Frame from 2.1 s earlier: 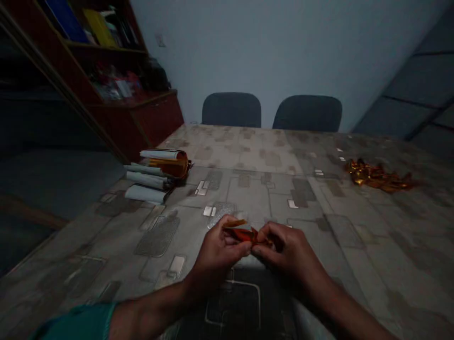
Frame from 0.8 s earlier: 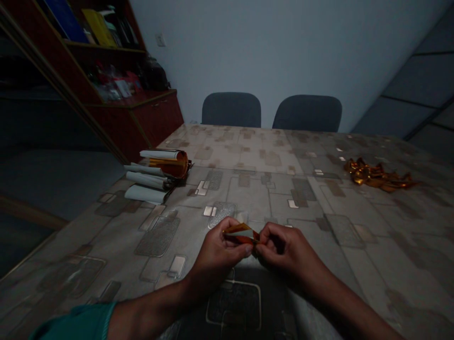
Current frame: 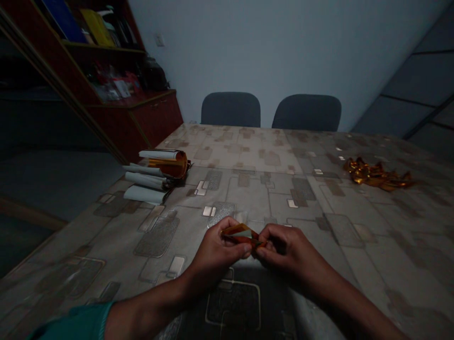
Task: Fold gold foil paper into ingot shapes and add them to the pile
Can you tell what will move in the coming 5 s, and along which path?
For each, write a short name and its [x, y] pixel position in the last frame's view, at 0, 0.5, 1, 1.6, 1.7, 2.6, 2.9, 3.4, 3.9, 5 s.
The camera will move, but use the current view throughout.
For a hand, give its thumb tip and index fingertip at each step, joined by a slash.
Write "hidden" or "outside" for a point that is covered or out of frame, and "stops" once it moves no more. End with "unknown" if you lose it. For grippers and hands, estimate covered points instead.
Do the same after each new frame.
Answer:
gold foil paper piece: [245, 236] [244, 235] [245, 239] [245, 238] [245, 236] [239, 227] [243, 229] [243, 228] [242, 227] [251, 232]
left hand: [257, 246]/[241, 238] [256, 242]/[239, 237] [255, 245]/[239, 237] [257, 245]/[243, 238] [255, 243]/[240, 235] [245, 232]/[234, 221] [249, 234]/[234, 223] [250, 235]/[235, 220] [251, 235]/[239, 219] [250, 232]/[246, 233]
right hand: [256, 252]/[260, 256] [255, 249]/[258, 252] [258, 239]/[261, 250] [258, 238]/[258, 254] [262, 232]/[258, 241] [259, 240]/[254, 225] [252, 243]/[252, 224] [257, 242]/[250, 221] [259, 237]/[253, 223] [263, 233]/[264, 238]

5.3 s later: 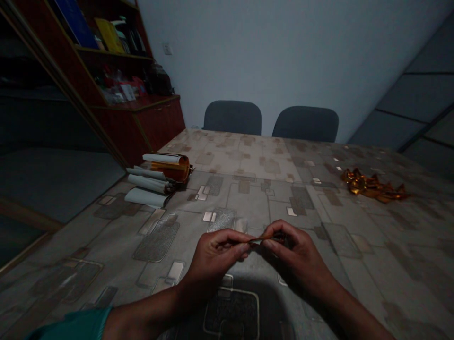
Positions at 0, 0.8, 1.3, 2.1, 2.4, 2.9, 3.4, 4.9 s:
left hand: [251, 245]/[251, 243] [254, 240]/[242, 234] [249, 237]/[229, 233] [246, 242]/[249, 245] [248, 239]/[240, 228] [251, 238]/[238, 222] [249, 238]/[232, 224] [252, 247]/[253, 242]
right hand: [264, 241]/[265, 243] [259, 244]/[259, 240] [257, 247]/[259, 235] [258, 244]/[265, 239] [257, 245]/[260, 243] [257, 247]/[260, 246] [265, 235]/[260, 242] [261, 251]/[258, 259]

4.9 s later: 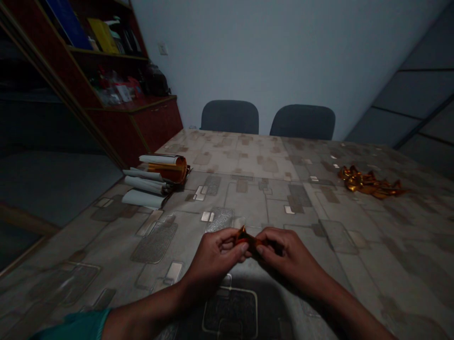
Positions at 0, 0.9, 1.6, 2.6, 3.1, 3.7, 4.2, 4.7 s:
left hand: [250, 245]/[251, 240] [252, 245]/[251, 247] [241, 241]/[248, 225] [249, 235]/[238, 236] [248, 236]/[236, 236] [254, 246]/[243, 241] [255, 248]/[250, 242] [253, 249]/[256, 245]
right hand: [259, 249]/[256, 258] [254, 248]/[259, 261] [257, 246]/[263, 254] [263, 230]/[255, 237] [258, 256]/[248, 258] [255, 249]/[262, 255] [259, 248]/[264, 252] [255, 250]/[264, 255]

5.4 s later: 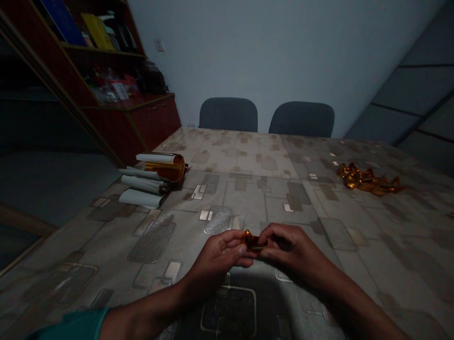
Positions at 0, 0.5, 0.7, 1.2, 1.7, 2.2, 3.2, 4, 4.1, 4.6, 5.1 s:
left hand: [251, 246]/[254, 240] [252, 247]/[252, 241] [251, 248]/[251, 242] [248, 236]/[246, 235] [250, 241]/[248, 239] [252, 245]/[250, 240] [244, 235]/[248, 239] [245, 239]/[243, 251] [245, 238]/[243, 249] [250, 248]/[251, 240] [248, 239]/[245, 232]
right hand: [257, 251]/[260, 252] [256, 251]/[261, 257] [255, 249]/[260, 257] [260, 247]/[255, 239] [259, 246]/[256, 249] [255, 243]/[256, 252] [257, 243]/[257, 250] [255, 250]/[253, 257] [255, 249]/[252, 256] [258, 250]/[260, 253] [261, 247]/[260, 231]

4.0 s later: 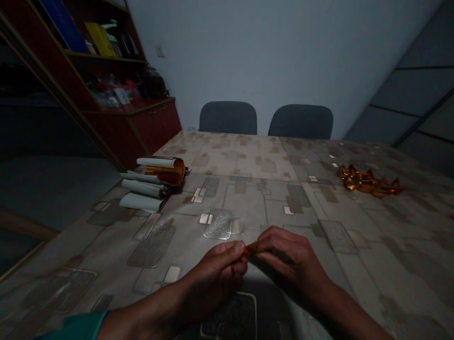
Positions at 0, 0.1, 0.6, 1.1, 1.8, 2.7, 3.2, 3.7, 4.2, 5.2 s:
left hand: [245, 242]/[243, 254] [245, 242]/[244, 252] [251, 252]/[251, 243] [248, 242]/[245, 235] [249, 244]/[239, 239] [246, 247]/[240, 236] [247, 250]/[240, 241] [249, 246]/[243, 237] [249, 242]/[250, 238] [244, 239]/[248, 237]
right hand: [256, 254]/[254, 260] [256, 253]/[253, 259] [258, 254]/[260, 257] [262, 250]/[261, 234] [257, 252]/[261, 256] [258, 251]/[258, 244] [260, 250]/[261, 254] [260, 244]/[259, 241] [258, 252]/[259, 246] [260, 248]/[259, 245]

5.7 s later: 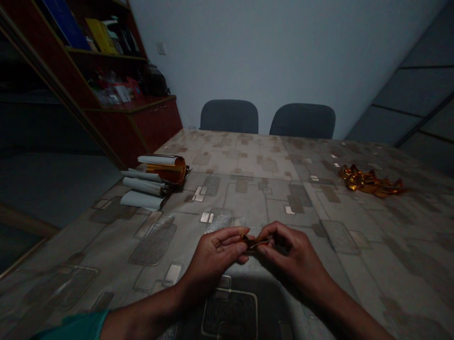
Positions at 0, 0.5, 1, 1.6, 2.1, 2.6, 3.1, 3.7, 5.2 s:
left hand: [249, 244]/[249, 234] [248, 245]/[248, 230] [247, 239]/[252, 236] [248, 240]/[253, 237] [249, 241]/[254, 238] [249, 240]/[254, 237] [247, 241]/[251, 246] [248, 240]/[249, 250] [250, 240]/[247, 241]
right hand: [260, 247]/[259, 245] [261, 246]/[261, 244] [258, 253]/[261, 234] [259, 245]/[263, 251] [259, 248]/[261, 251] [257, 245]/[256, 244] [255, 247]/[255, 251] [255, 252]/[259, 253] [261, 234]/[267, 242]

